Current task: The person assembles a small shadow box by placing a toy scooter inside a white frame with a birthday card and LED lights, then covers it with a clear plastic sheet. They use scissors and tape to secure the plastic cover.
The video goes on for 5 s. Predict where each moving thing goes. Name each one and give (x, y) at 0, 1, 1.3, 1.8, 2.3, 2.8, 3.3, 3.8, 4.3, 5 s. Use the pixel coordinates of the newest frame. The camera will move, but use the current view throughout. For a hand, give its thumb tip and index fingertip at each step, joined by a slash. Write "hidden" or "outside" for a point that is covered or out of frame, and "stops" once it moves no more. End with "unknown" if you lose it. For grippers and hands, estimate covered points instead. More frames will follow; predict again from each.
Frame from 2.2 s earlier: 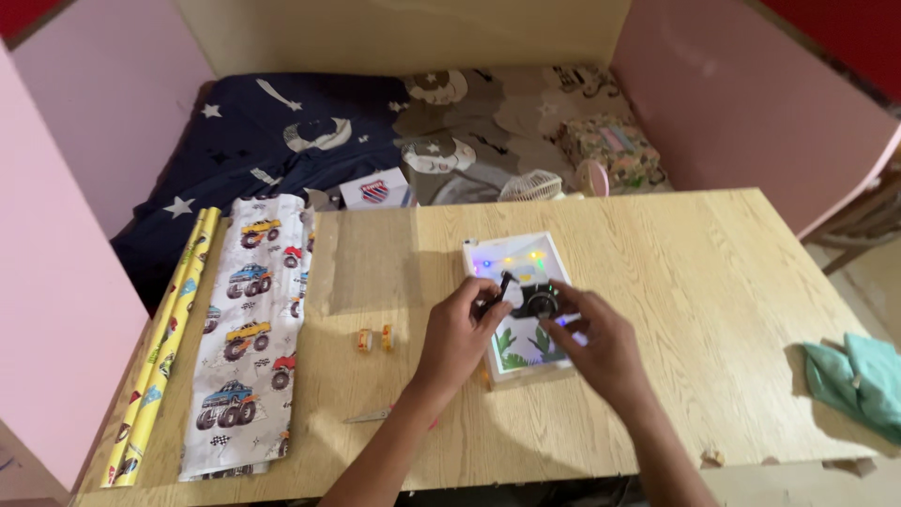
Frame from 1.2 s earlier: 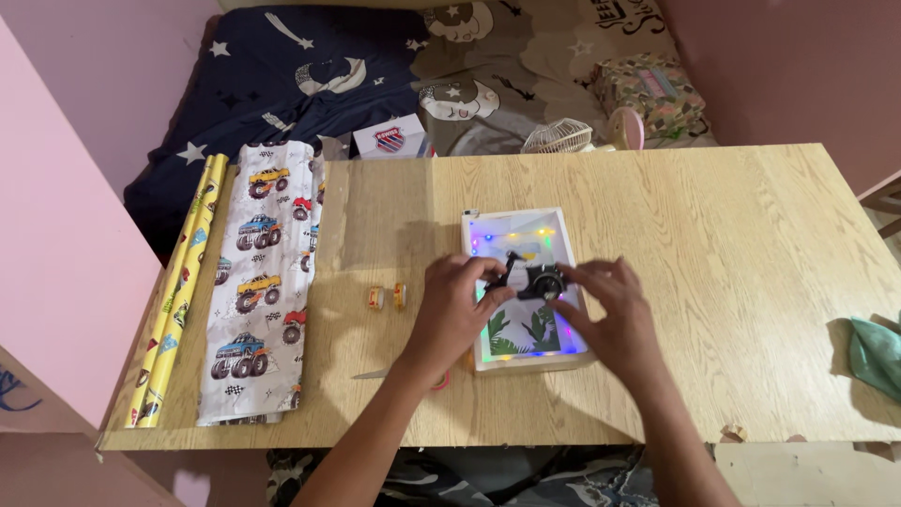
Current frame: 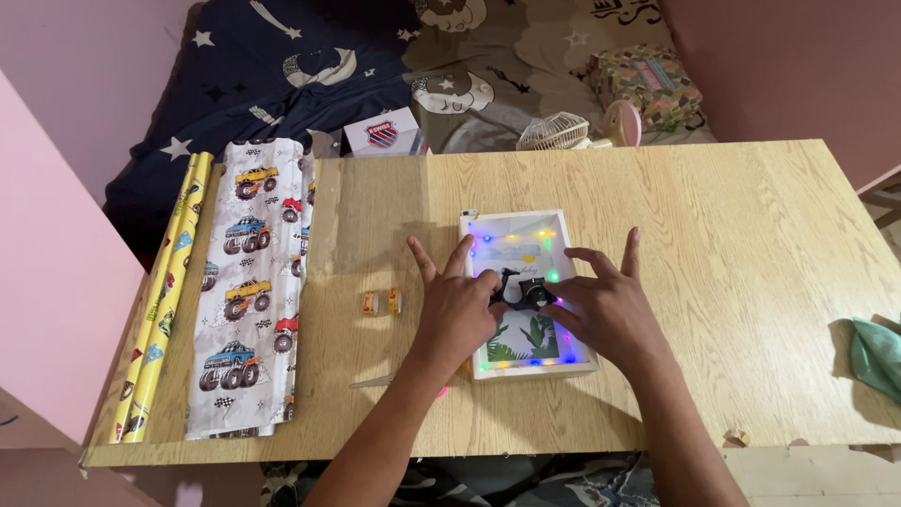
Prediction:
monster truck wrapping paper: (251, 286) (251, 286) (251, 286) (251, 286) (251, 286) (251, 286) (251, 286) (251, 286) (238, 281) (223, 287)
left hand: (504, 307)/(494, 293) (510, 307)/(503, 280) (519, 334)/(509, 299) (507, 322)/(508, 303) (492, 349)/(481, 308) (450, 401)/(438, 359) (397, 409)/(385, 371) (312, 412)/(298, 378) (281, 408)/(250, 377) (168, 400)/(164, 399)
right hand: (546, 315)/(551, 292) (546, 310)/(547, 288) (551, 317)/(546, 292) (553, 315)/(541, 293) (572, 334)/(564, 313) (520, 393)/(508, 378) (437, 403)/(422, 386) (350, 407)/(335, 390) (297, 407)/(282, 389) (290, 409)/(277, 383)

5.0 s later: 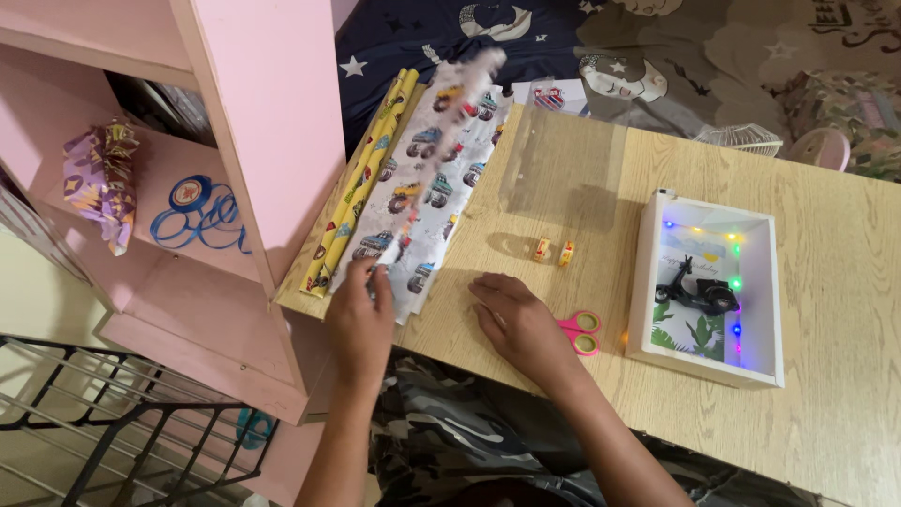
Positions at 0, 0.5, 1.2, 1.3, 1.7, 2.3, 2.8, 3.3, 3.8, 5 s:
clear plastic sheet: (565, 165) (565, 165) (565, 165) (565, 165) (572, 160) (572, 147) (620, 138) (770, 262) outside outside
monster truck wrapping paper: (428, 190) (398, 210) stops
left hand: (380, 269)/(374, 268) (292, 276)/(297, 267) (427, 280)/(431, 257) (488, 254)/(490, 227) (524, 205)/(511, 163) (506, 186)/(506, 171) (506, 211)/(508, 175) (613, 314)/(615, 272) (807, 381)/(815, 332) (692, 371)/(701, 338)
right hand: (478, 312)/(472, 285) (454, 288)/(481, 249) (542, 272)/(552, 245) (577, 251)/(589, 223) (616, 231)/(625, 197) (618, 215)/(616, 180) (699, 261)/(714, 213) (863, 406)/outside outside (805, 404)/(824, 370)

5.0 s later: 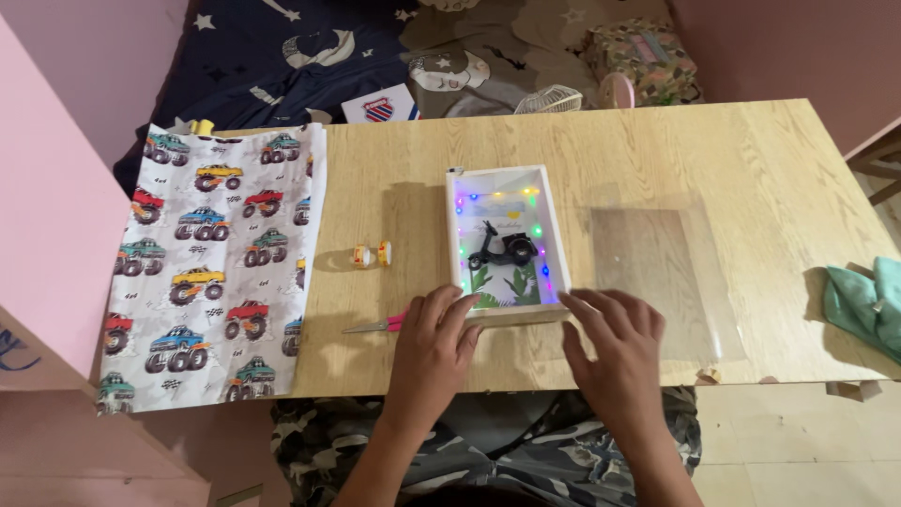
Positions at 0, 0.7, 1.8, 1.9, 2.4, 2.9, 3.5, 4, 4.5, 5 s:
black toy scooter: (503, 251) (503, 251) (498, 245) (500, 244) (540, 233) (592, 268) (512, 256) (491, 263) (474, 275) (460, 286)
white shadow box with LED lights: (505, 245) (503, 246) (500, 240) (501, 240) (544, 224) (607, 257) (518, 245) (496, 254) (479, 266) (471, 273)
clear plastic sheet: (660, 273) (660, 273) (660, 273) (660, 273) (677, 284) (694, 255) (657, 275) (643, 291) (631, 241) (601, 256)
left hand: (479, 331)/(474, 299) (467, 328)/(463, 311) (481, 315)/(472, 304) (482, 313)/(471, 304) (515, 321)/(505, 305) (568, 354)/(563, 336) (496, 341)/(486, 329) (476, 350)/(465, 339) (459, 357)/(448, 347) (446, 356)/(437, 345)
right hand: (564, 326)/(564, 294) (529, 328)/(530, 299) (676, 343)/(676, 315) (685, 340)/(686, 316) (710, 337)/(702, 313) (708, 333)/(700, 328) (690, 332)/(716, 313) (728, 314)/(710, 312) (667, 289)/(659, 282) (587, 338)/(586, 295)

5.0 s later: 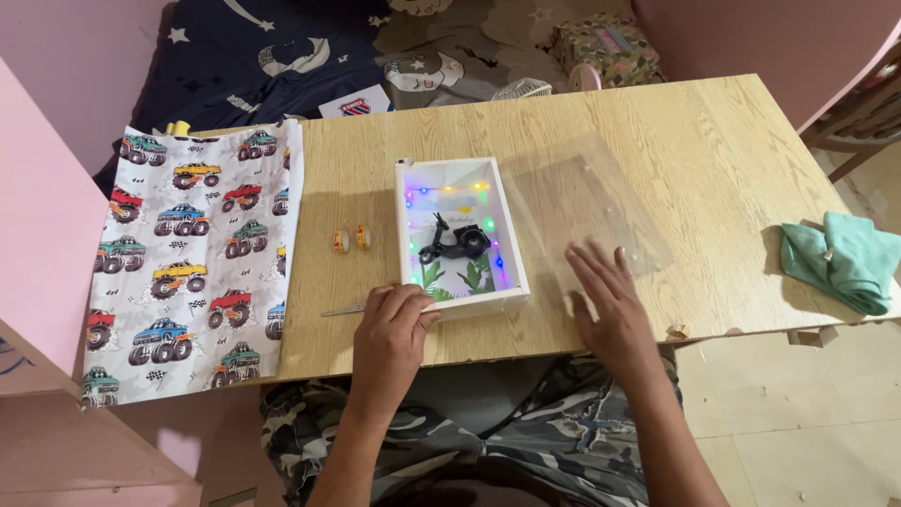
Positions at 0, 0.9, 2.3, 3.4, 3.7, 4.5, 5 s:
black toy scooter: (453, 244) (453, 244) (424, 346) (431, 355) (442, 356) (461, 343) (452, 269)
white shadow box with LED lights: (458, 235) (446, 236) (421, 348) (429, 366) (442, 366) (461, 352) (447, 268)
clear plastic sheet: (588, 215) (588, 215) (470, 185) (458, 236) (468, 237) (465, 231) (450, 263)
left hand: (438, 312)/(429, 301) (424, 322)/(412, 310) (387, 474)/(380, 462) (417, 463)/(403, 449) (420, 468)/(413, 451) (425, 442)/(426, 431) (443, 353)/(438, 341)
right hand: (571, 291)/(567, 248) (634, 284)/(663, 239) (521, 192)/(522, 183) (489, 279)/(508, 273) (502, 283)/(515, 283) (511, 267)/(520, 255) (524, 288)/(522, 267)

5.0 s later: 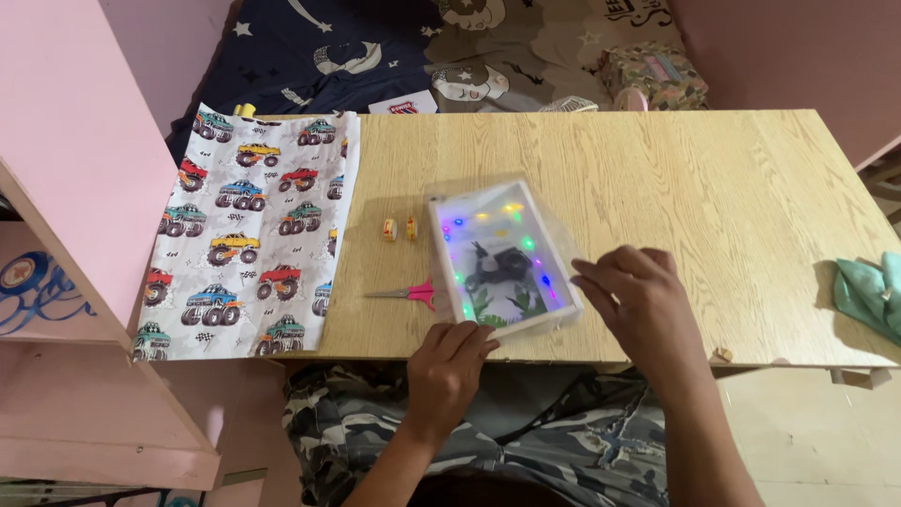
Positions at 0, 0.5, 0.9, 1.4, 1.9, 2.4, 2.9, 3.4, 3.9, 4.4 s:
black toy scooter: (497, 268) (499, 236) (499, 236) (499, 236) (501, 224) (519, 219) stops
white shadow box with LED lights: (501, 262) (502, 225) (509, 215) (506, 208) (509, 209) (530, 206) stops
clear plastic sheet: (507, 256) (514, 229) (519, 217) (520, 217) (517, 215) (537, 209) (537, 212) stops
left hand: (490, 342)/(487, 329) (471, 306)/(484, 281) (468, 320)/(468, 309) (497, 298)/(467, 248) (482, 270)/(459, 233) (492, 269)/(475, 231) (494, 267)/(477, 229) (493, 269)/(478, 230) (494, 272)/(481, 234) (525, 291)/(488, 232)
right hand: (576, 286)/(576, 266) (585, 276)/(584, 253) (596, 264)/(595, 235) (604, 256)/(604, 231) (607, 278)/(593, 244) (605, 248)/(597, 237) (602, 252)/(598, 241) (607, 252)/(591, 246) (604, 253)/(580, 242) (597, 250)/(575, 245)

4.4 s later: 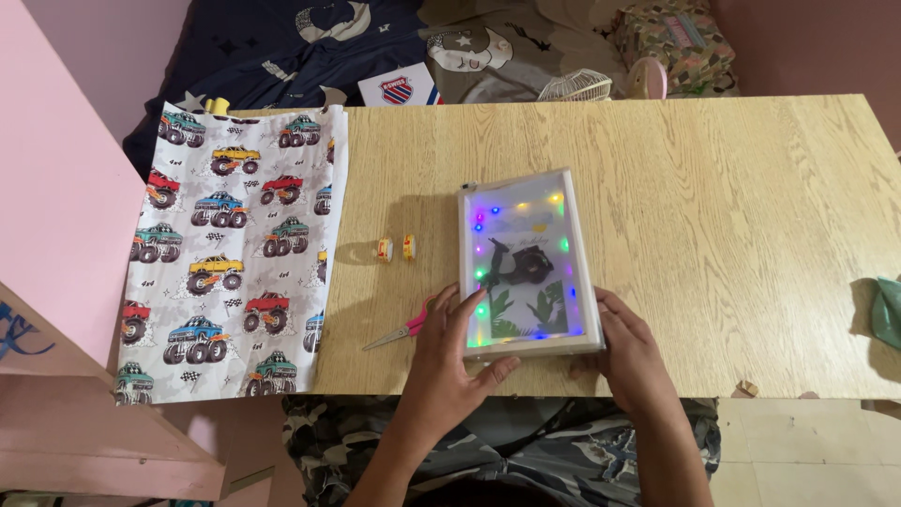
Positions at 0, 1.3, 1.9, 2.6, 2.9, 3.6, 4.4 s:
black toy scooter: (517, 268) (514, 267) (519, 257) (522, 235) (524, 248) stops
white shadow box with LED lights: (528, 265) (524, 267) (533, 258) (534, 237) (538, 257) (535, 250) (525, 261)
clear plastic sheet: (531, 266) (527, 270) (535, 264) (542, 260) (549, 304) (540, 308) (524, 313)
left hand: (521, 364)/(480, 290) (490, 314)/(465, 268) (510, 317)/(463, 246) (488, 318)/(479, 271) (487, 374)/(485, 322) (477, 318)/(476, 295) (462, 331)/(468, 305)
right hand: (602, 303)/(577, 290) (595, 283)/(570, 281) (615, 278)/(588, 267) (570, 320)/(596, 266) (594, 368)/(616, 305) (588, 382)/(632, 292) (571, 209)/(564, 199)

